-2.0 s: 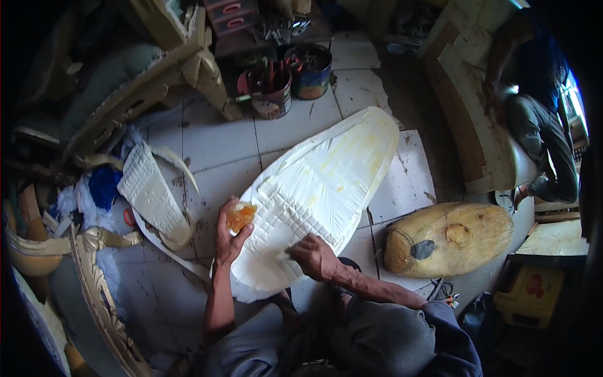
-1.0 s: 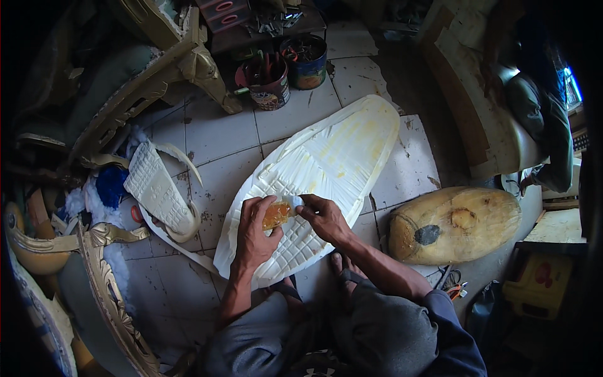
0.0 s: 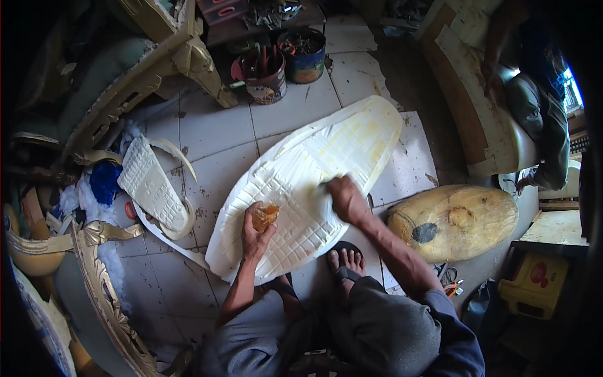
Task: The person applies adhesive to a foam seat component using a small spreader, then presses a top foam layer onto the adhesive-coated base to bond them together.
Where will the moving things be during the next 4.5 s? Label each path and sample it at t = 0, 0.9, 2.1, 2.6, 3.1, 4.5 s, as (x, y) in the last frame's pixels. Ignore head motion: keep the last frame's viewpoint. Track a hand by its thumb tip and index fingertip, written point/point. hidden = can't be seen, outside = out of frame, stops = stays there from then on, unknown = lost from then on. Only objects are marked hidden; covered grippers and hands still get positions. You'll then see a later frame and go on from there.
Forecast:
small cup of amber glue: (265, 217) (262, 213) (278, 218) (288, 220) (288, 218) (233, 215)
small pale glue spreader: (321, 189) (353, 186) (316, 199) (306, 211) (301, 213) (386, 103)
left hand: (272, 225)/(258, 204) (274, 224)/(260, 204) (284, 230)/(275, 202) (285, 234)/(289, 205) (283, 231)/(283, 203) (240, 222)/(228, 200)
right hand: (333, 194)/(324, 186) (361, 204)/(355, 196) (322, 207)/(324, 199) (308, 217)/(308, 212) (306, 217)/(307, 212) (387, 99)/(384, 95)

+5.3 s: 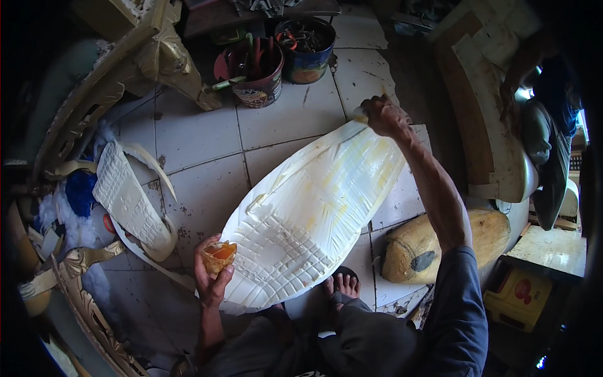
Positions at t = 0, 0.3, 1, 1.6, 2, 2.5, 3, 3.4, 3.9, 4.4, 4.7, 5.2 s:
small cup of amber glue: (219, 256) (220, 259) (219, 258) (214, 250) (212, 245) (254, 205) (274, 244) (275, 248) (277, 245) (258, 240) (246, 254) (246, 252)
small pale glue spreader: (359, 115) (319, 135) (338, 144) (402, 127) (375, 205) (393, 185) (298, 231) (290, 234) (293, 230) (286, 258) (307, 157) (272, 236)
large white foam seat layer with grid pattern: (313, 213) (313, 213) (313, 213) (313, 213) (313, 213) (335, 184) (343, 193) stops
left hand: (229, 268)/(212, 238) (231, 270)/(214, 239) (229, 269)/(211, 240) (224, 259)/(209, 231) (222, 255)/(207, 229) (267, 214)/(255, 190) (272, 254)/(273, 228) (267, 261)/(276, 234) (271, 258)/(271, 232) (261, 252)/(252, 229) (258, 263)/(246, 241) (258, 263)/(245, 241)
right hand: (370, 112)/(362, 107) (330, 137)/(325, 134) (349, 143)/(338, 139) (406, 136)/(404, 131) (381, 212)/(383, 208) (394, 194)/(394, 185) (304, 236)/(304, 223) (297, 241)/(294, 232) (297, 239)/(297, 227) (294, 256)/(284, 245) (319, 164)/(314, 155) (288, 244)/(276, 239)

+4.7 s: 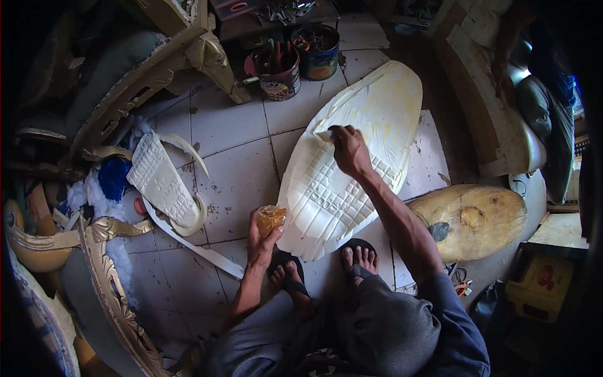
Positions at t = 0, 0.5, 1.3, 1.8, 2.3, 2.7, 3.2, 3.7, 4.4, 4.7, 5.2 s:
small cup of amber glue: (270, 220) (271, 219) (274, 222) (278, 221) (285, 228) (290, 225) (298, 221) (299, 221) (285, 221) (289, 228) (297, 230)
small pale glue spreader: (325, 135) (295, 207) (326, 195) (348, 187) (335, 237) (319, 207) (312, 211) (313, 211) (406, 176) (359, 230) (356, 234)
left hand: (281, 227)/(272, 208) (281, 229)/(271, 211) (285, 230)/(274, 210) (287, 233)/(275, 211) (294, 237)/(282, 215) (294, 235)/(287, 210) (295, 233)/(296, 207) (296, 233)/(296, 207) (294, 231)/(282, 208) (297, 237)/(286, 214) (305, 240)/(295, 217)
right hand: (336, 140)/(331, 134) (310, 215)/(298, 210) (337, 202)/(330, 200) (350, 203)/(342, 198) (347, 239)/(338, 235) (327, 211)/(328, 201) (317, 214)/(320, 209) (317, 214)/(319, 210) (409, 185)/(404, 175) (370, 235)/(363, 230) (370, 232)/(364, 227)

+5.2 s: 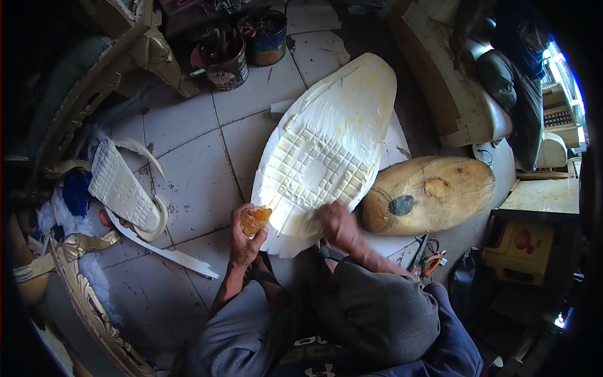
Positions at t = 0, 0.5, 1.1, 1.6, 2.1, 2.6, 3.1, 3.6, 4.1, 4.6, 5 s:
small cup of amber glue: (254, 220) (255, 220) (259, 220) (249, 214) (256, 211) (240, 220) (242, 219) (233, 214) (233, 219) (231, 219) (228, 218)
small pale glue spreader: (316, 216) (321, 178) (310, 172) (269, 197) (272, 201) (274, 204) (268, 204) (299, 117) (272, 136) (254, 168) (259, 225)
left hand: (264, 229)/(251, 206) (262, 231)/(251, 209) (265, 231)/(253, 207) (255, 225)/(244, 196) (252, 225)/(251, 194) (244, 231)/(235, 204) (248, 229)/(237, 202) (243, 227)/(232, 205) (244, 229)/(233, 209) (241, 230)/(234, 209) (231, 229)/(233, 211)
right hand: (330, 212)/(323, 209) (329, 182)/(321, 180) (317, 175)/(310, 171) (274, 198)/(276, 194) (278, 202)/(278, 195) (285, 211)/(276, 208) (275, 202)/(271, 197) (306, 114)/(304, 115) (281, 133)/(275, 134) (265, 171)/(256, 169) (275, 238)/(265, 235)

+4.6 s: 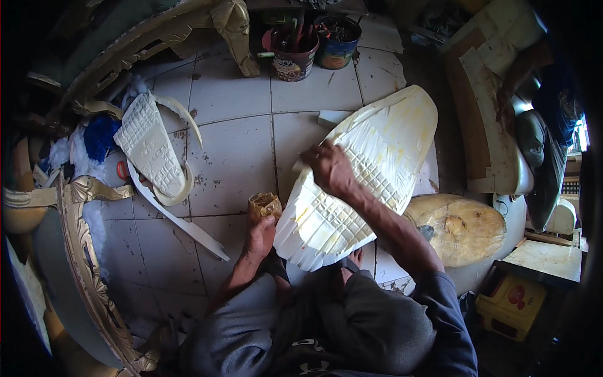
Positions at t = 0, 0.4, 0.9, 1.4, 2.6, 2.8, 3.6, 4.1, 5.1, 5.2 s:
small cup of amber glue: (264, 206) (259, 205) (259, 207) (257, 207) (264, 206) (266, 197) (299, 211) (304, 211) (304, 208) (291, 199)
small pale glue spreader: (301, 164) (289, 220) (374, 235) (388, 214) (349, 253) (376, 227) (335, 194) (321, 205) (319, 217) (329, 211)
left hand: (272, 220)/(269, 198) (260, 216)/(266, 199) (260, 217)/(262, 200) (261, 215)/(263, 198) (258, 213)/(259, 199) (267, 207)/(269, 194) (299, 223)/(300, 195) (295, 223)/(316, 201) (296, 217)/(306, 191) (289, 211)/(289, 184)
right hand: (311, 169)/(302, 165) (301, 236)/(292, 231) (381, 247)/(379, 237) (393, 229)/(391, 223) (353, 260)/(353, 251) (372, 244)/(372, 235) (342, 209)/(345, 194) (328, 209)/(324, 205) (332, 216)/(323, 207) (337, 213)/(326, 203)

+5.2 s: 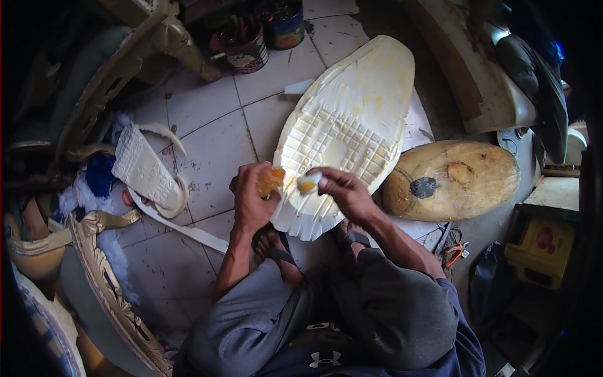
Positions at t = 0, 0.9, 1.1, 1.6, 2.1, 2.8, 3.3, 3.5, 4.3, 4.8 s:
small cup of amber glue: (269, 181) (246, 202) (249, 200) (253, 199) (245, 199) (245, 202) (251, 201) (251, 203) (223, 183) (208, 174)
small pale glue spreader: (308, 183) (342, 207) (349, 211) (416, 97) (417, 110) (353, 91) (311, 110) (294, 118) (338, 135) (346, 175)
left hand: (272, 193)/(264, 167) (256, 210)/(248, 192) (256, 210)/(247, 193) (253, 207)/(247, 190) (244, 207)/(242, 193) (249, 210)/(241, 195) (257, 210)/(249, 195) (258, 212)/(250, 195) (237, 187)/(224, 175) (225, 176)/(196, 174)
right hand: (315, 183)/(304, 177) (337, 230)/(339, 225) (354, 226)/(347, 219) (417, 104)/(416, 98) (417, 115)/(417, 112) (360, 95)/(357, 91) (288, 147)/(286, 144) (305, 128)/(299, 125) (347, 144)/(346, 138) (350, 176)/(350, 171)

